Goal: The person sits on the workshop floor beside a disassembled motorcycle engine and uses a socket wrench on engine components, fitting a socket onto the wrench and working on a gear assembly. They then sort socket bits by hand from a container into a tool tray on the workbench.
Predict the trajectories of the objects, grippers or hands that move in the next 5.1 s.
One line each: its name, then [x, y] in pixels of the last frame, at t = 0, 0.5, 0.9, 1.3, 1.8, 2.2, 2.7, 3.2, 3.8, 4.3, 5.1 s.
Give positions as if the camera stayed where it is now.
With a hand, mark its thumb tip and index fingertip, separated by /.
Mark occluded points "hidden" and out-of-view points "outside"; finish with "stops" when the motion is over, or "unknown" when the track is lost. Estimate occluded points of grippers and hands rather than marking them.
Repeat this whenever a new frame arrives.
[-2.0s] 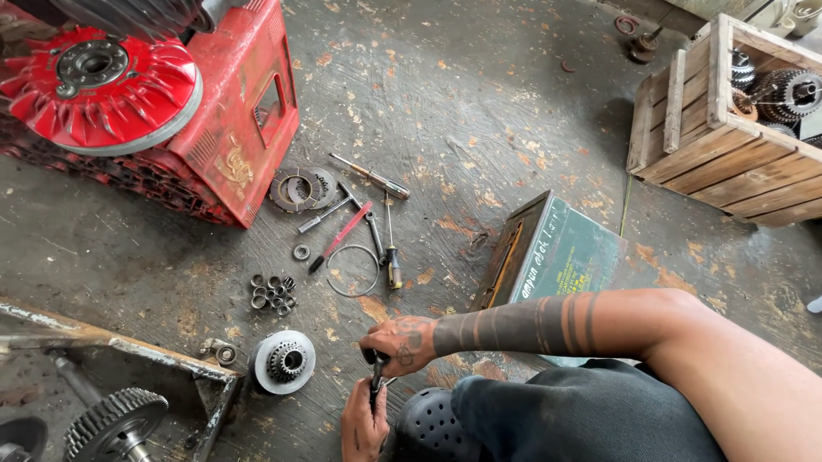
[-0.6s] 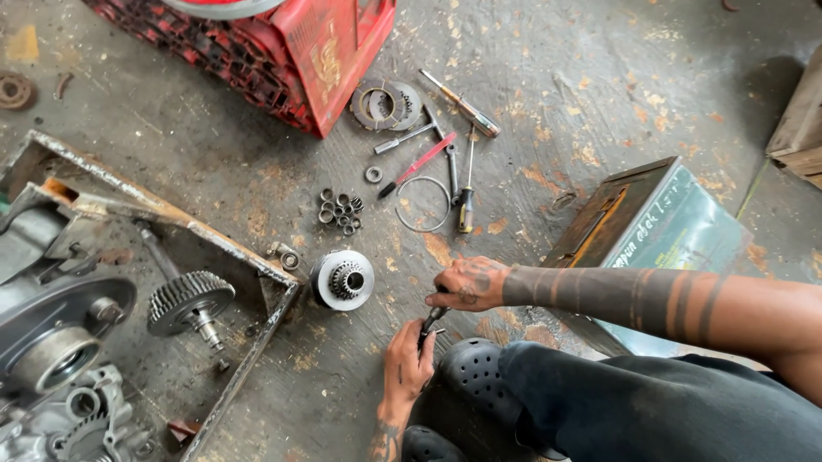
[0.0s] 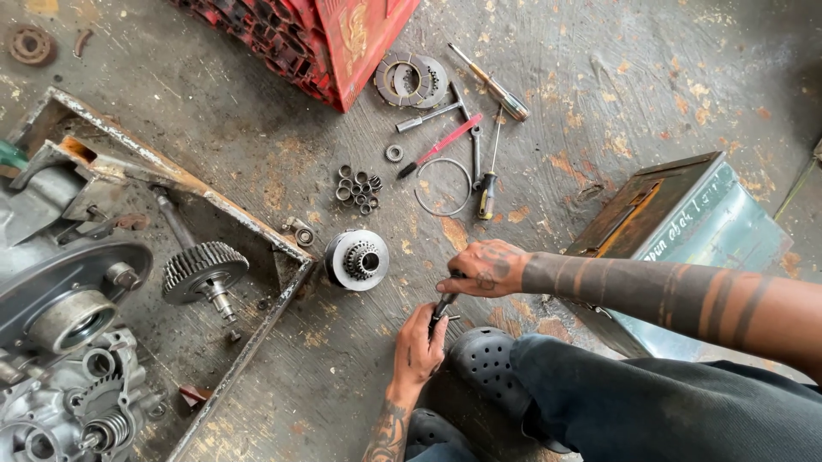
metal multi-way socket wrench: [438, 312] [438, 314] [415, 317] [390, 339] [367, 364] [374, 356] [373, 359] [381, 354] [389, 340] [399, 331] [401, 329]
left hand: [444, 319]/[443, 312] [443, 321]/[441, 312] [425, 326]/[432, 320] [398, 350]/[405, 340] [372, 377]/[379, 365] [380, 370]/[387, 358] [398, 373]/[384, 357] [393, 376]/[385, 360] [408, 363]/[389, 346] [400, 367]/[382, 347] [417, 367]/[404, 346]
right hand: [445, 291]/[471, 283] [446, 294]/[467, 287] [441, 332]/[455, 317] [416, 346]/[419, 342] [400, 368]/[394, 348] [391, 355]/[415, 357] [389, 362]/[394, 352] [399, 357]/[417, 362] [408, 337]/[420, 329] [429, 309]/[413, 293] [422, 297]/[419, 296]

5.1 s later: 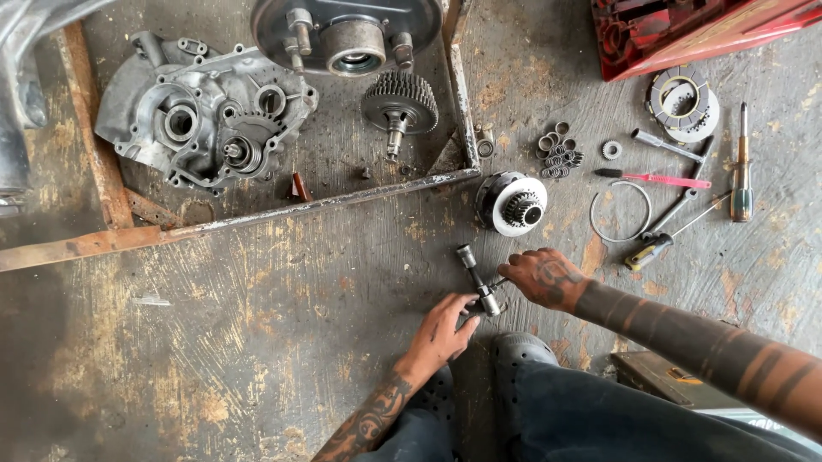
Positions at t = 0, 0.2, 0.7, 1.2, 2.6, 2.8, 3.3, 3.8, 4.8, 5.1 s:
right hand: [513, 274]/[508, 272] [512, 276]/[508, 273] [518, 282]/[512, 278] [519, 286]/[512, 276] [510, 293]/[506, 285] [514, 290]/[509, 282] [511, 290]/[502, 281] [516, 292]/[505, 278] [583, 230]/[636, 181] [581, 229]/[632, 174]

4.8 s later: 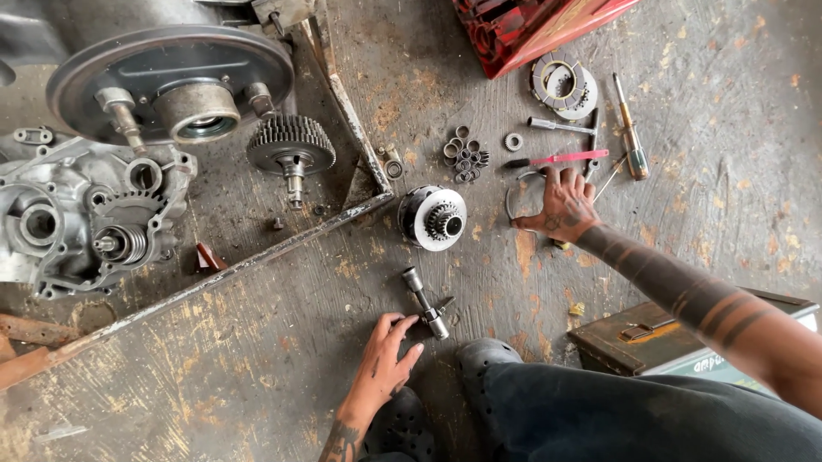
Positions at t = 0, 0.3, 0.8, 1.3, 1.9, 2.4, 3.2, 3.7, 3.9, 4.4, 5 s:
large thin metal ring: [530, 199] [528, 199] [519, 203] [513, 212] [509, 226] [509, 231] [508, 230] [507, 221] stops
right hand: [513, 223]/[547, 165] [511, 222]/[541, 161] [505, 234]/[524, 164] [502, 243]/[512, 173] [495, 256]/[497, 195] [507, 262]/[490, 205] [506, 258]/[496, 194] [498, 280]/[490, 260] [476, 313]/[454, 296] [467, 303]/[460, 289] [467, 293]/[465, 282]

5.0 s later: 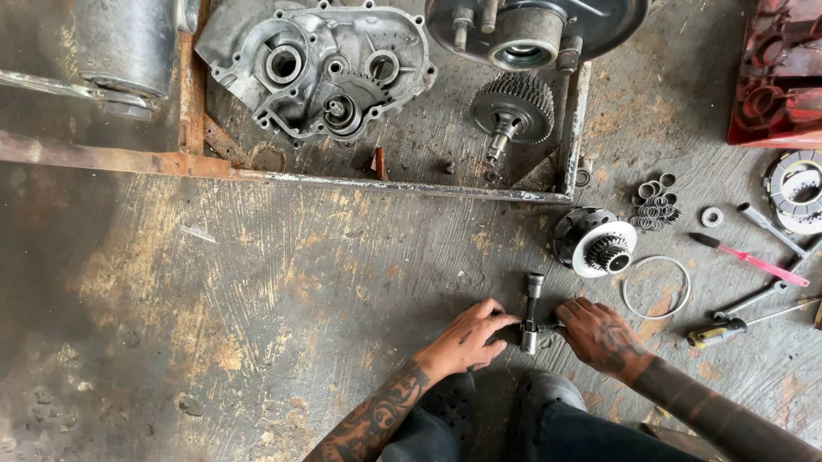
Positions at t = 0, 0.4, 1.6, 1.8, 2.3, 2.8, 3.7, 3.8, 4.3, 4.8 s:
metal multi-way socket wrench: [532, 316] [530, 316] [529, 316] [527, 314] [537, 318] [533, 318] [537, 320] [535, 324] [514, 369] [513, 356]
left hand: [503, 346]/[512, 322] [503, 346]/[511, 324] [500, 346]/[510, 321] [500, 347]/[509, 320] [514, 346]/[518, 323] [512, 343]/[516, 323] [510, 348]/[513, 327] [501, 341]/[511, 332] [518, 354]/[529, 353] [499, 349]/[512, 351]
right hand: [561, 326]/[563, 315] [559, 327]/[562, 314] [551, 331]/[554, 311] [552, 335]/[555, 321] [566, 335]/[555, 320] [556, 330]/[552, 321] [546, 349]/[548, 343] [541, 345]/[547, 345] [535, 372]/[523, 351] [540, 362]/[541, 338]

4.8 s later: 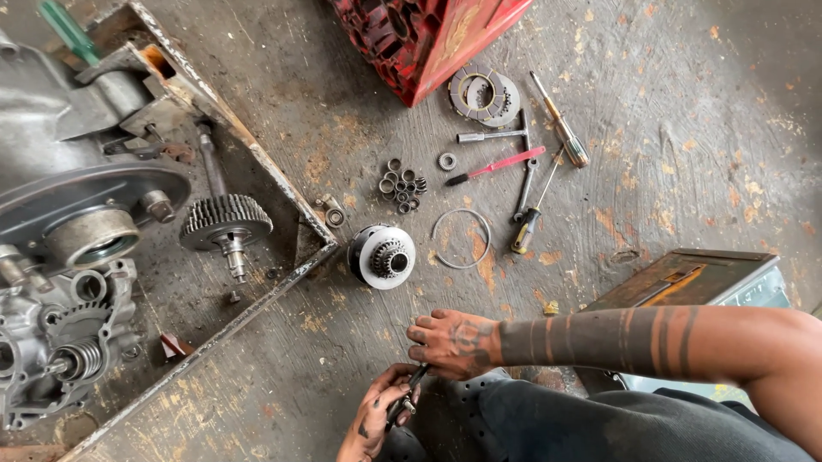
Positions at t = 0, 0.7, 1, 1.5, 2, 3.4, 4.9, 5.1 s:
right hand: [433, 369]/[420, 350] [442, 375]/[428, 356] [425, 379]/[430, 358] [428, 374]/[439, 358] [441, 376]/[435, 352] [434, 338]/[455, 353] [429, 345]/[455, 355] [427, 342]/[455, 353]

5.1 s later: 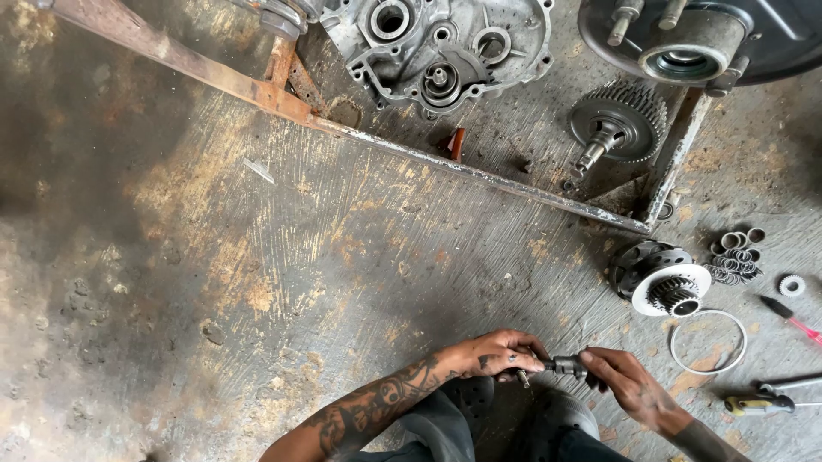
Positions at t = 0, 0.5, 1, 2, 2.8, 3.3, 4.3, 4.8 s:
metal multi-way socket wrench: [546, 366] [545, 364] [545, 366] [546, 364] [552, 361] [553, 363] [543, 359] [465, 301]
left hand: [536, 367]/[544, 366] [534, 366]/[544, 363] [535, 367]/[547, 365] [537, 367]/[547, 362] [541, 366]/[547, 363] [541, 367]/[548, 363] [534, 364]/[540, 361] [452, 317]/[471, 300]
right hand: [586, 357]/[585, 386] [594, 352]/[575, 374] [584, 366]/[579, 376] [577, 367]/[578, 386] [584, 373]/[583, 357] [591, 367]/[593, 354] [590, 369]/[580, 345] [539, 324]/[535, 292]

